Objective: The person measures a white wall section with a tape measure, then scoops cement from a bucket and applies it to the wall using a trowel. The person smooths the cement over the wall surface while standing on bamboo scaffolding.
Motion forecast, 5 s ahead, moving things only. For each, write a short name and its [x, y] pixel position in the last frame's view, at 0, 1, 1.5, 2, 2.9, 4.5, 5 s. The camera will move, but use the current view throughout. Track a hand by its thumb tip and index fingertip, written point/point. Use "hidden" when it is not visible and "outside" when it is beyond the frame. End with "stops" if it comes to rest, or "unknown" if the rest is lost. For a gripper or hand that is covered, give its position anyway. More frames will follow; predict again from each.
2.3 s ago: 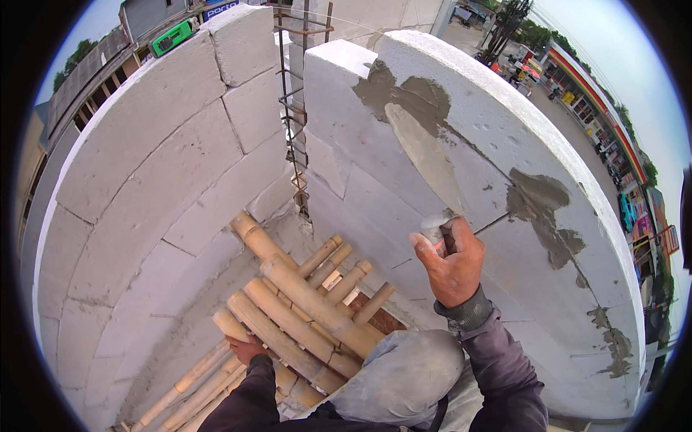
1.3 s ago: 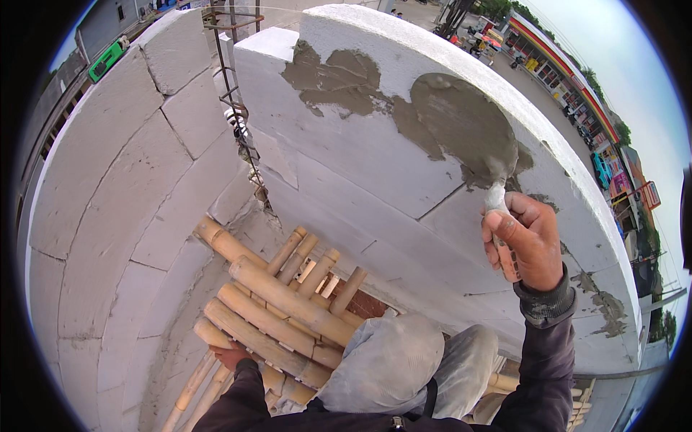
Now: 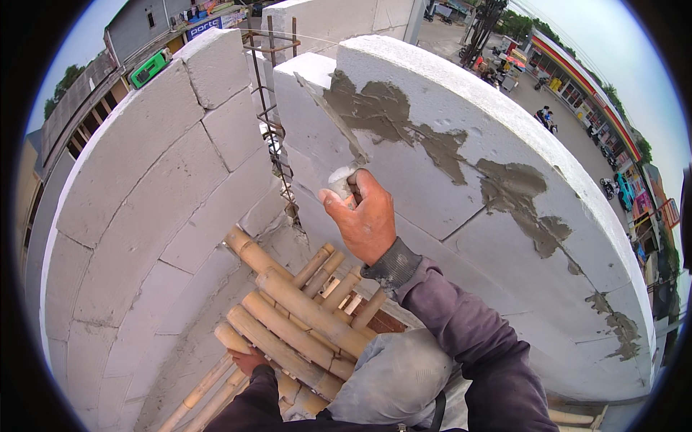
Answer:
steel trowel with orange patterned handle: [346, 138] [477, 204] [514, 191] [457, 188] [589, 308] [624, 379] hidden
left hand: [249, 345]/[225, 349] [246, 345]/[224, 349] [245, 344]/[223, 348] [242, 340]/[221, 345] [239, 327]/[225, 323] [415, 311]/[425, 314] [416, 318]/[424, 321]
right hand: [327, 197]/[344, 192] [444, 264]/[455, 263] [529, 252]/[528, 268] [441, 251]/[455, 254] [552, 339]/[554, 341] [602, 387]/[615, 384] [628, 389]/[632, 388]

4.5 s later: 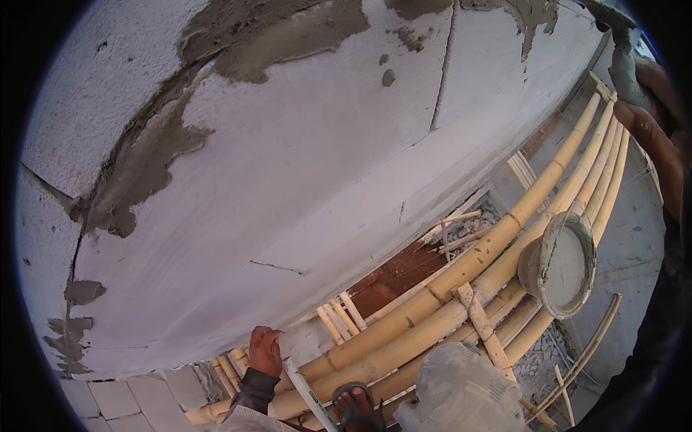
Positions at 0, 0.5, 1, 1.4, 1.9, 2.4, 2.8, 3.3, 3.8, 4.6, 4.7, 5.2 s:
steel trowel with orange patterned handle: [623, 49] hidden [561, 45] [534, 8] [148, 172] [99, 340] [553, 34] [432, 50] [613, 270] [597, 407] [587, 421] [637, 380]
round cement bucket with wire handle: [560, 265] [560, 265] [560, 265] [560, 265] [560, 265] [560, 265] [560, 265] [560, 265] [560, 265] [613, 243] [616, 243] [650, 195]
left hand: [274, 342]/[281, 335] [289, 339]/[296, 333] [267, 357]/[272, 349] [270, 374]/[272, 367] [270, 397]/[271, 390] [253, 388]/[253, 381] [247, 360]/[248, 352] [273, 324]/[277, 316] [313, 325]/[316, 323] [567, 225]/[547, 218] [573, 235]/[557, 234] [627, 232]/[619, 242]

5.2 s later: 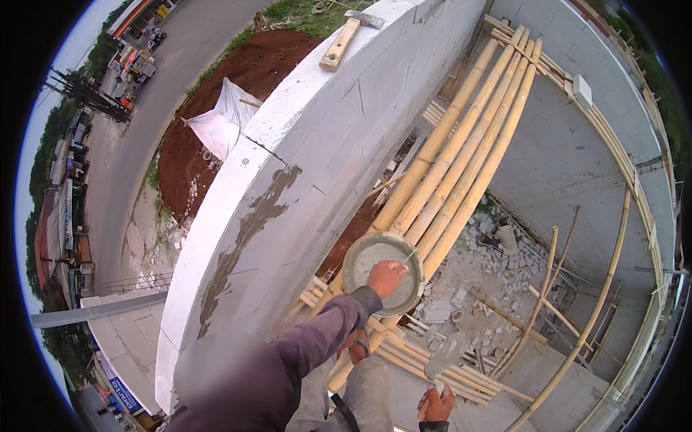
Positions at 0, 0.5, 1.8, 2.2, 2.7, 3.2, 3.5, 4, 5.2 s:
steel trowel with orange patterned handle: [442, 362] [452, 266] [515, 59] outside outside outside [468, 33] [481, 20] [477, 30]
round cement bucket with wire handle: [383, 272] [380, 221] [483, 20] [462, 47] [452, 60] [459, 42] [464, 29] [471, 21] [475, 28]
left hand: [406, 270]/[394, 279] [422, 225]/[422, 247] [496, 19]/[502, 26] [477, 43]/[484, 47] [465, 54]/[473, 57] [470, 37]/[480, 40] [478, 23]/[488, 25] [481, 15]/[491, 18] [486, 21]/[495, 25]
right hand: [432, 386]/[431, 387] [459, 304]/[471, 298] [546, 76]/[550, 85] outside outside outside [495, 34]/[489, 29] [498, 12]/[502, 16] [498, 31]/[493, 28]

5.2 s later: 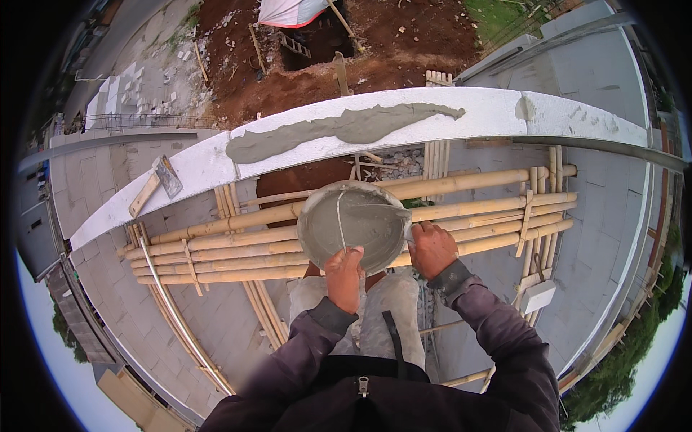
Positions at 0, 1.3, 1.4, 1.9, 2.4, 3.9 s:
steel trowel with orange patterned handle: [387, 214] [479, 162] [432, 201] [403, 234] [533, 110] [247, 166]
round cement bucket with wire handle: [351, 228] [364, 230] [367, 230] [385, 228] [384, 225] [280, 250]
left hand: [360, 246]/[361, 261] [361, 244]/[360, 258] [363, 245]/[362, 260] [378, 245]/[372, 258] [373, 237]/[372, 253] [285, 259]/[290, 267]
right hand: [410, 243]/[416, 233] [498, 204]/[507, 188] [456, 234]/[462, 224] [427, 253]/[432, 254] [547, 157]/[554, 147] [258, 196]/[278, 203]

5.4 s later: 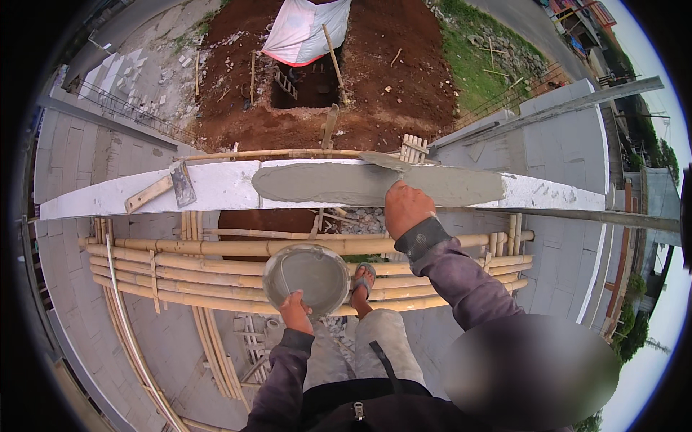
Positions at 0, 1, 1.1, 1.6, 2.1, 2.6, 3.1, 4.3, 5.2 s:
steel trowel with orange patterned handle: [389, 164] [302, 198] [290, 202] [339, 214] [494, 209] [509, 204] [493, 196] [389, 259] [336, 245]
round cement bucket with wire handle: [306, 281] [288, 277] [294, 277] [313, 276] [324, 276] [347, 269] [344, 275] [336, 273] [271, 280]
left hand: [297, 290]/[301, 296] [280, 289]/[285, 296] [287, 287]/[292, 294] [303, 287]/[308, 291] [306, 282]/[308, 289] [328, 277]/[330, 283] [329, 280]/[332, 285] [330, 281]/[334, 285] [270, 290]/[274, 294]
right hand: [398, 203]/[402, 198] [314, 246]/[325, 239] [316, 240]/[325, 229] [347, 256]/[353, 250] [489, 238]/[484, 241] [507, 227]/[495, 231] [489, 220]/[478, 226] [399, 292]/[405, 279] [331, 267]/[337, 253]

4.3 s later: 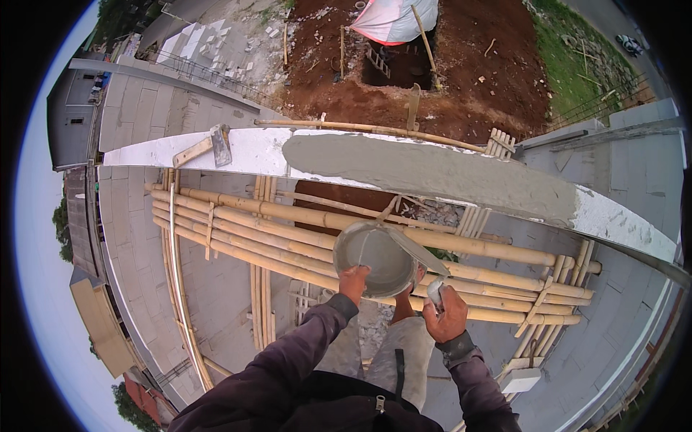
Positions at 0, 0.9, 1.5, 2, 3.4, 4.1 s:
steel trowel with orange patterned handle: [427, 259] [378, 229] [331, 161] [324, 186] [330, 211] [358, 244]
round cement bucket with wire handle: [374, 259] [309, 251] [318, 254] [312, 254] stops
left hand: [366, 266]/[369, 271] [304, 261]/[308, 265] [312, 263]/[315, 268] [309, 263]/[311, 270] stops
right hand: [427, 299]/[438, 287] [366, 252]/[376, 238] [316, 204]/[327, 213] [324, 215]/[321, 238] [331, 241]/[323, 265] [354, 269]/[346, 285]

